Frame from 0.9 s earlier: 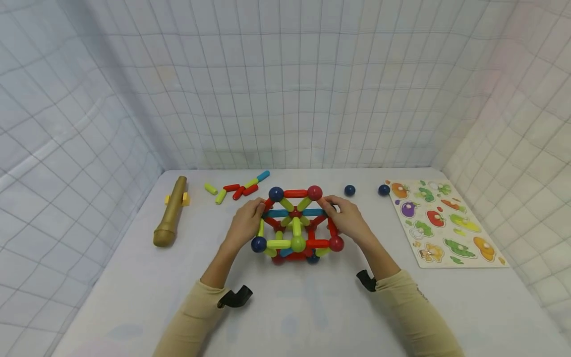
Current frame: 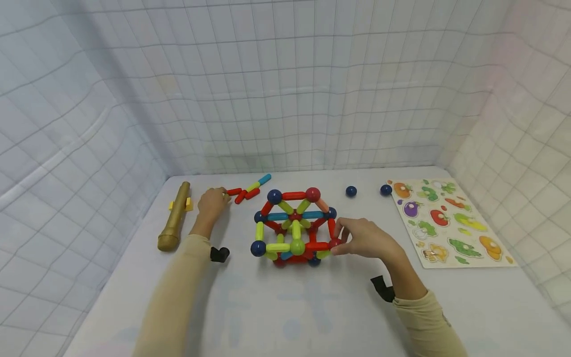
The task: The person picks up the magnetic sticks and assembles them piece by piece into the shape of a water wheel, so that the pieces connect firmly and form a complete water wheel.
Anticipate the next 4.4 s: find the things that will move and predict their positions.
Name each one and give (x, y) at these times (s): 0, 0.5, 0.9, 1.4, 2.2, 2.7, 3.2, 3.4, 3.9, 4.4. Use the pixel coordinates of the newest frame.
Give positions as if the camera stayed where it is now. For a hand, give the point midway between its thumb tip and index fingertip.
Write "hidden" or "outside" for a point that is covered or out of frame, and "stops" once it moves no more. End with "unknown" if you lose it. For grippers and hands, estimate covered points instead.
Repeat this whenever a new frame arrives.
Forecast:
lime green magnetic stick: (222, 202) (222, 203) (255, 212) (310, 232) (307, 237) stops
lime green magnetic stick: (213, 192) (213, 192) (213, 192) (213, 192) (213, 192) (220, 195) (226, 199) (260, 218) (285, 236) (283, 240)
left hand: (218, 196) (214, 205) (248, 215) (304, 230) (239, 200) (207, 195) (222, 194) (250, 214) (275, 235) (245, 204)

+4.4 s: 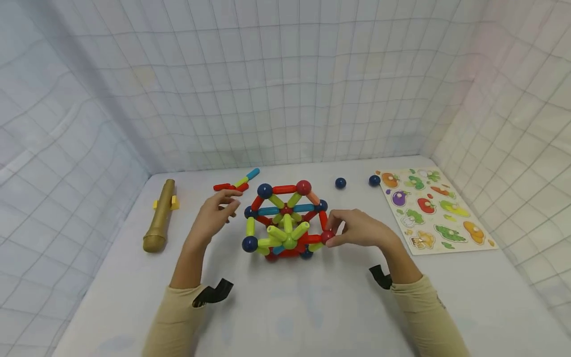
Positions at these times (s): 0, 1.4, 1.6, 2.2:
dark blue magnetic ball: (340, 182) (312, 215) (310, 220) (310, 223)
right hand: (318, 236) (304, 218) (302, 224) (335, 186)

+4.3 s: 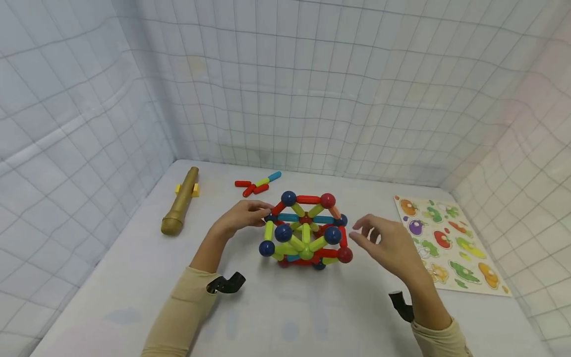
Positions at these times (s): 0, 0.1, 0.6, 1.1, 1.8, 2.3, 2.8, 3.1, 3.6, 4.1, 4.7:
red magnetic stick: (249, 190) (249, 190) (248, 193) (248, 196) (274, 239) (288, 238) (289, 244) stops
red magnetic stick: (260, 188) (260, 188) (260, 188) (260, 188) (260, 188) (260, 188) (260, 188) (265, 186) (259, 192) (272, 200) (309, 230)
left hand: (262, 209) (259, 206) (244, 188) (238, 195) (261, 239) (271, 239) (254, 205) (258, 184) (253, 192) (275, 202) (310, 232)
right hand: (339, 234) (339, 249) (336, 255) stops

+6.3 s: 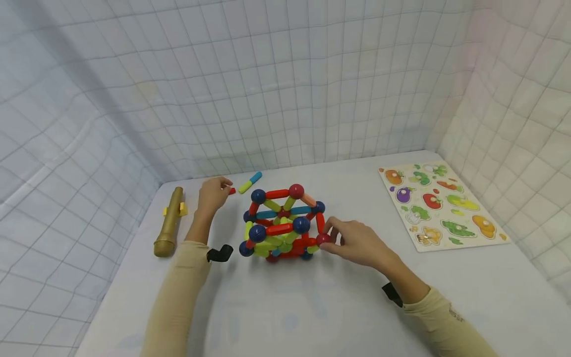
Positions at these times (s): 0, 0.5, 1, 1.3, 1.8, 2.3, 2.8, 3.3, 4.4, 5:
red magnetic stick: (230, 191) (229, 196) (253, 178) (319, 221) (316, 230) (312, 231) stops
lime green magnetic stick: (244, 186) (244, 186) (244, 186) (244, 186) (244, 186) (244, 186) (244, 186) (244, 186) (231, 192) (242, 212)
light blue magnetic stick: (255, 178) (255, 178) (255, 178) (255, 178) (255, 178) (255, 178) (255, 178) (255, 178) (242, 189) (237, 188)
left hand: (222, 185) (220, 198) (250, 183) (313, 224) (306, 231) (300, 231) (303, 232) (229, 165) (225, 193) (231, 210)

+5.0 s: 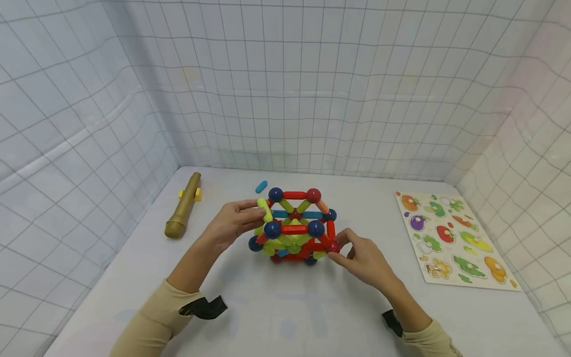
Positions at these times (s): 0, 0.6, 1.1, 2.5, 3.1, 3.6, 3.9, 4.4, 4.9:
lime green magnetic stick: (265, 210) (273, 209) (277, 205) (276, 206) (276, 206) (276, 206) (276, 206) (276, 206) (281, 204)
light blue magnetic stick: (261, 186) (261, 186) (261, 186) (269, 169) (317, 205) (315, 211) (316, 209) stops
left hand: (253, 206) (265, 208) (266, 203) (261, 168) (309, 204) (305, 208) (305, 208) (241, 198) (254, 222)
right hand: (322, 249) (323, 249) (323, 249) (322, 248) (322, 248) (322, 248) (322, 249) (321, 249) (327, 226)

